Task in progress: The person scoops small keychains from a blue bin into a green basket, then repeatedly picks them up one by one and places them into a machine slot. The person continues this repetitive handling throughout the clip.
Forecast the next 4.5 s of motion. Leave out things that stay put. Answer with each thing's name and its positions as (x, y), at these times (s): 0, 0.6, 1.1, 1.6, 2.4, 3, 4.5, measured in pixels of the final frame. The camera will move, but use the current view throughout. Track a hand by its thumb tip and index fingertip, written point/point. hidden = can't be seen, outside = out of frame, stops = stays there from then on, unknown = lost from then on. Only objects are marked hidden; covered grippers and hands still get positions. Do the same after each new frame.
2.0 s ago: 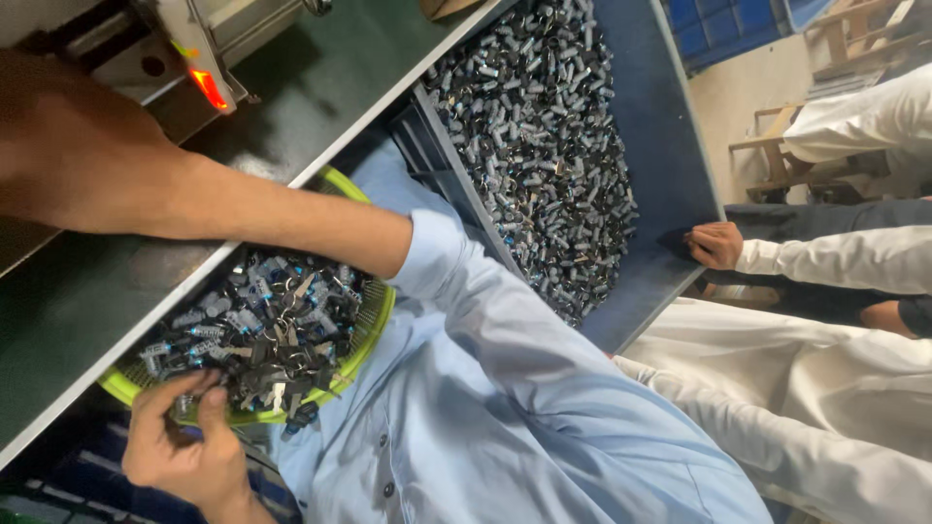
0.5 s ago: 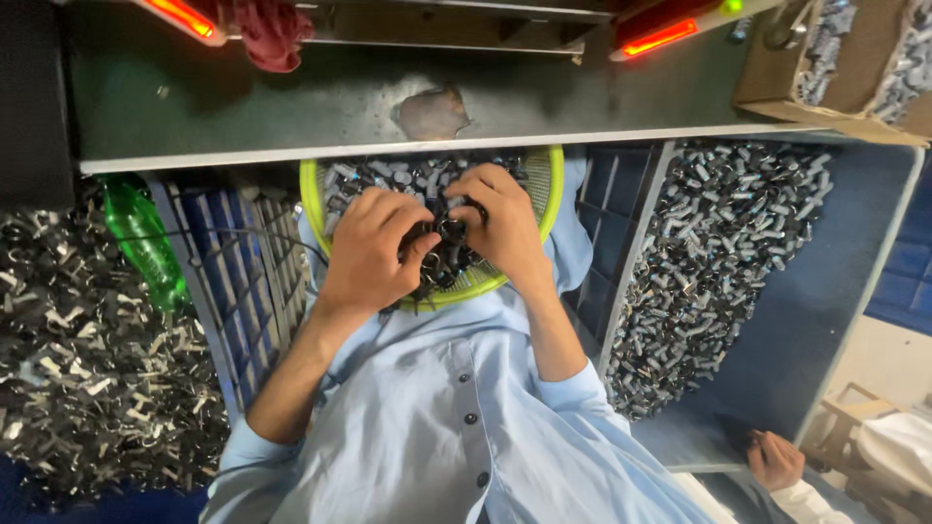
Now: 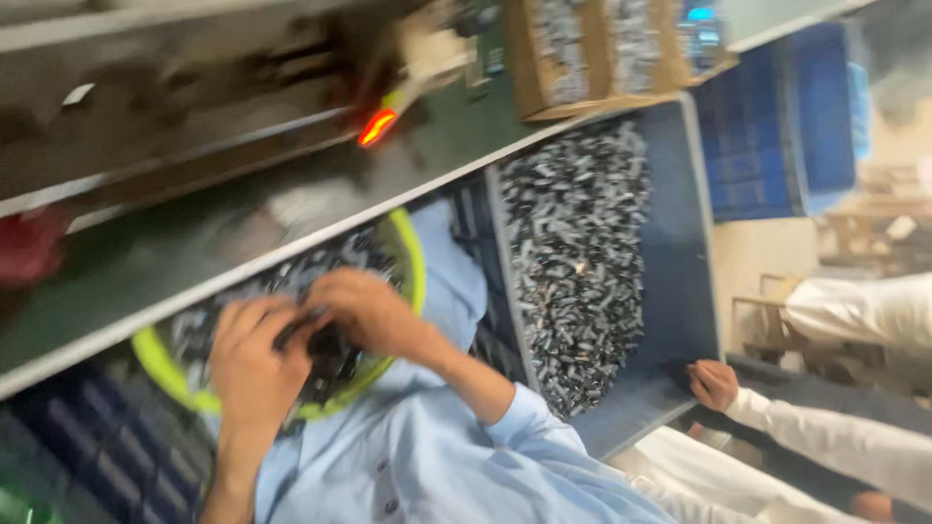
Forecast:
bunch of black metal clips: (296, 335) (279, 324) (215, 361) (272, 335) (275, 313) (265, 333) (279, 351)
small grey-blue keychain piece: hidden (292, 243) (145, 84) hidden hidden hidden hidden
small grey-blue keychain piece: hidden hidden hidden hidden (308, 286) (314, 214) hidden
left hand: (309, 322)/(303, 313) (291, 321)/(290, 310) (235, 353)/(235, 343) (286, 330)/(283, 323) (305, 300)/(288, 292) (287, 317)/(252, 294) (324, 359)/(268, 339)
right hand: (335, 319)/(312, 303) (310, 230)/(297, 225) (189, 113)/(152, 86) (312, 285)/(297, 277) (315, 287)/(298, 279) (327, 209)/(329, 195) (324, 328)/(295, 318)

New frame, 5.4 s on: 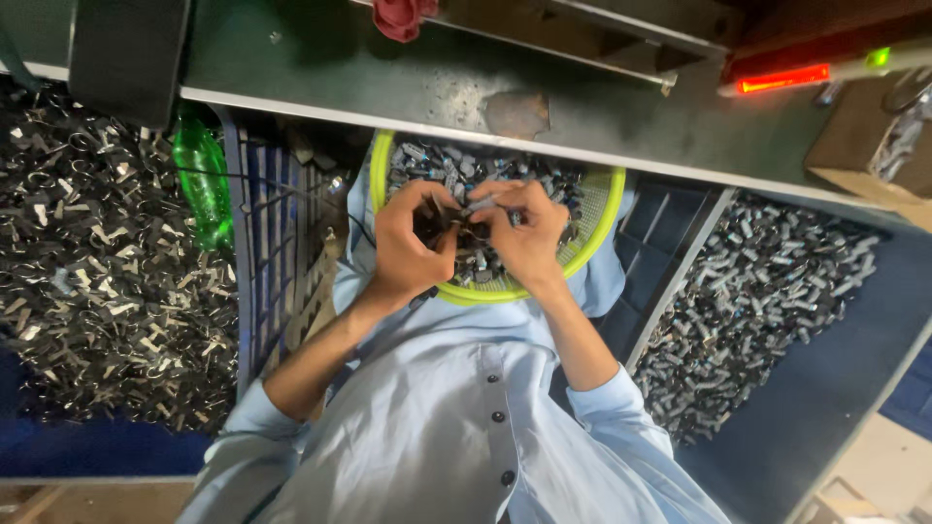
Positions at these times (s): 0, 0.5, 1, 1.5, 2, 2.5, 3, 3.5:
bunch of black metal clips: (433, 221) (431, 224) (427, 228) (410, 229) (411, 229) (423, 251) (423, 219) (421, 219)
small grey-blue keychain piece: (479, 205) (632, 86) hidden hidden hidden hidden hidden hidden
left hand: (450, 222)/(446, 202) (449, 222)/(447, 206) (449, 224)/(445, 209) (442, 228)/(430, 200) (436, 225)/(418, 215) (449, 246)/(441, 234) (438, 225)/(432, 210) (441, 222)/(439, 216)
right hand: (492, 200)/(505, 198) (621, 97)/(662, 89) outside (487, 272)/(507, 224) (496, 231)/(493, 214) (480, 215)/(466, 183) (470, 215)/(465, 201) (470, 223)/(475, 208)

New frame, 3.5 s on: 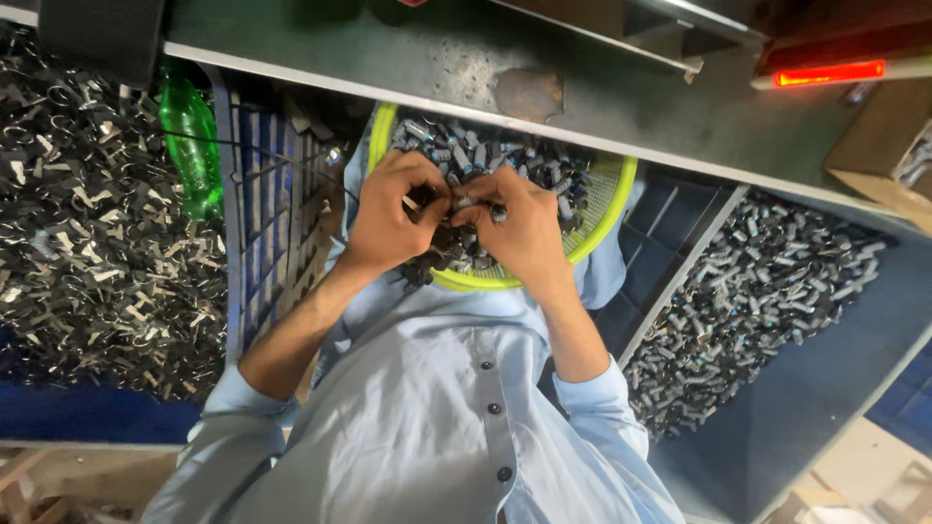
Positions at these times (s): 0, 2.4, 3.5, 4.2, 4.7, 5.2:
left hand: (441, 203)/(440, 197) (427, 192)/(431, 191) (424, 188)/(429, 188) (426, 187)/(430, 187) (433, 186)/(434, 187) (458, 206)/(457, 185)
right hand: (471, 206)/(478, 191) outside unknown

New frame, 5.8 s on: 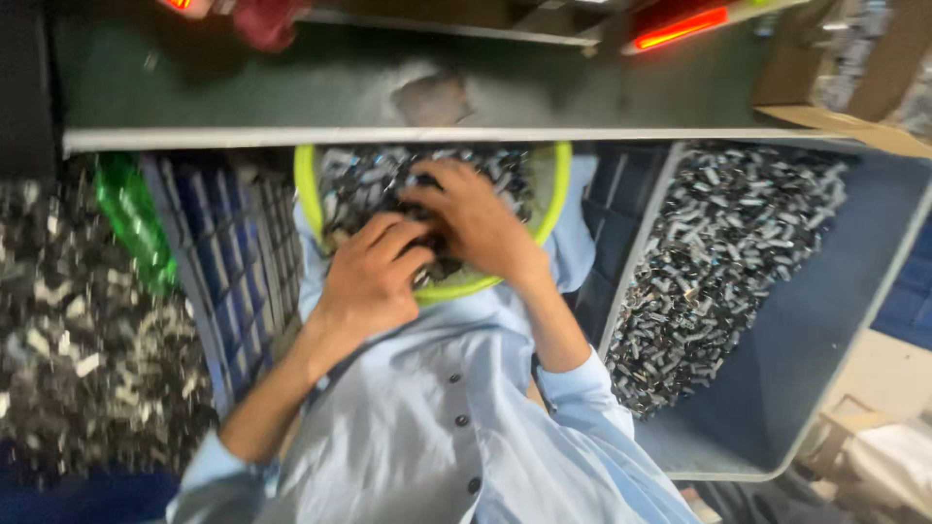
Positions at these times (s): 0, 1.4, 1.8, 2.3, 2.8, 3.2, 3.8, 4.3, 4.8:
bunch of black metal clips: (424, 246) (372, 211) (365, 204) (329, 213) (293, 189) (338, 191) (380, 181) (364, 186) (387, 179)
small grey-blue keychain piece: hidden (488, 156) outside hidden hidden hidden hidden hidden hidden
small grey-blue keychain piece: hidden hidden hidden hidden hidden (378, 152) (470, 138) outside hidden
left hand: (405, 276)/(426, 258) (388, 209)/(385, 197) (386, 196)/(381, 185) (351, 206)/(350, 201) (323, 184)/(316, 172) (359, 183)/(350, 167) (398, 178)/(393, 150) (390, 182)/(383, 172) (410, 176)/(389, 161)
right hand: (439, 229)/(419, 193) (488, 152)/(523, 135) outside (387, 210)/(379, 188) (348, 172)/(346, 161) (367, 159)/(379, 146) (447, 135)/(454, 124) outside outside

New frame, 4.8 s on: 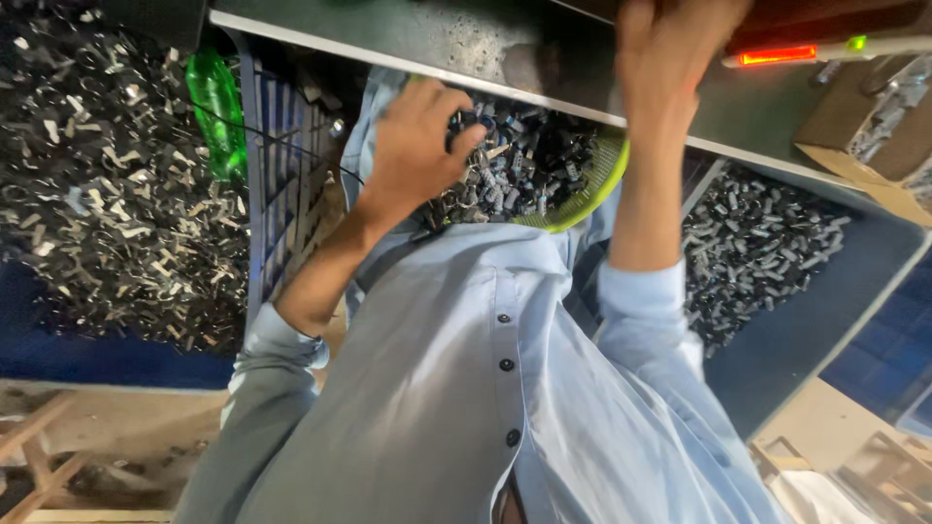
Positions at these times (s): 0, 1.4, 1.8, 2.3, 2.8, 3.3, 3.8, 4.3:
bunch of black metal clips: (457, 128) (445, 148) (473, 144) (452, 152) (442, 151) (439, 136) (411, 145) (406, 135)
small grey-blue keychain piece: hidden (498, 143) (501, 150) (550, 128) hidden hidden hidden hidden
left hand: (478, 131)/(464, 111) (474, 152)/(469, 134) (480, 153)/(486, 139) (471, 161)/(465, 149) (458, 161)/(453, 147) (454, 143)/(451, 129) (437, 151)/(429, 140) (433, 139)/(426, 125)
right hand: (652, 0)/outside (506, 152)/(517, 139) (511, 154)/(520, 156) (569, 121)/(577, 120) outside outside (457, 151)/(455, 132) (450, 144)/(449, 121)

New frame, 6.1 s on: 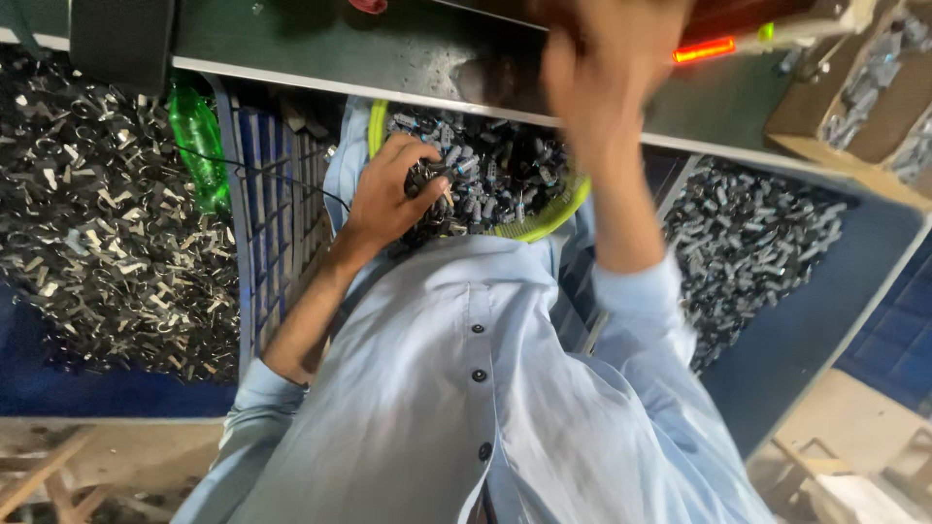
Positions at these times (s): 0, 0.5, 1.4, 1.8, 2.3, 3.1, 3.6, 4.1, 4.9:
bunch of black metal clips: (421, 178) (433, 168) (419, 187) (419, 189) (402, 191) (415, 174) (443, 182) (418, 166) (437, 174)
small grey-blue keychain piece: hidden (463, 165) outside hidden hidden hidden hidden hidden hidden
small grey-blue keychain piece: hidden hidden hidden hidden (461, 161) (453, 171) outside outside hidden
left hand: (445, 184)/(434, 158) (447, 177)/(445, 154) (423, 186)/(437, 178) (418, 191)/(434, 184) (413, 201)/(429, 200) (440, 176)/(437, 168) (460, 196)/(444, 172) (441, 171)/(434, 156) (452, 171)/(445, 156)
right hand: (580, 22)/(569, 12) (467, 168)/(463, 153) outside (529, 120)/(495, 105) (464, 179)/(464, 148) (450, 177)/(466, 161) outside (489, 137)/(471, 119) (472, 150)/(481, 137)

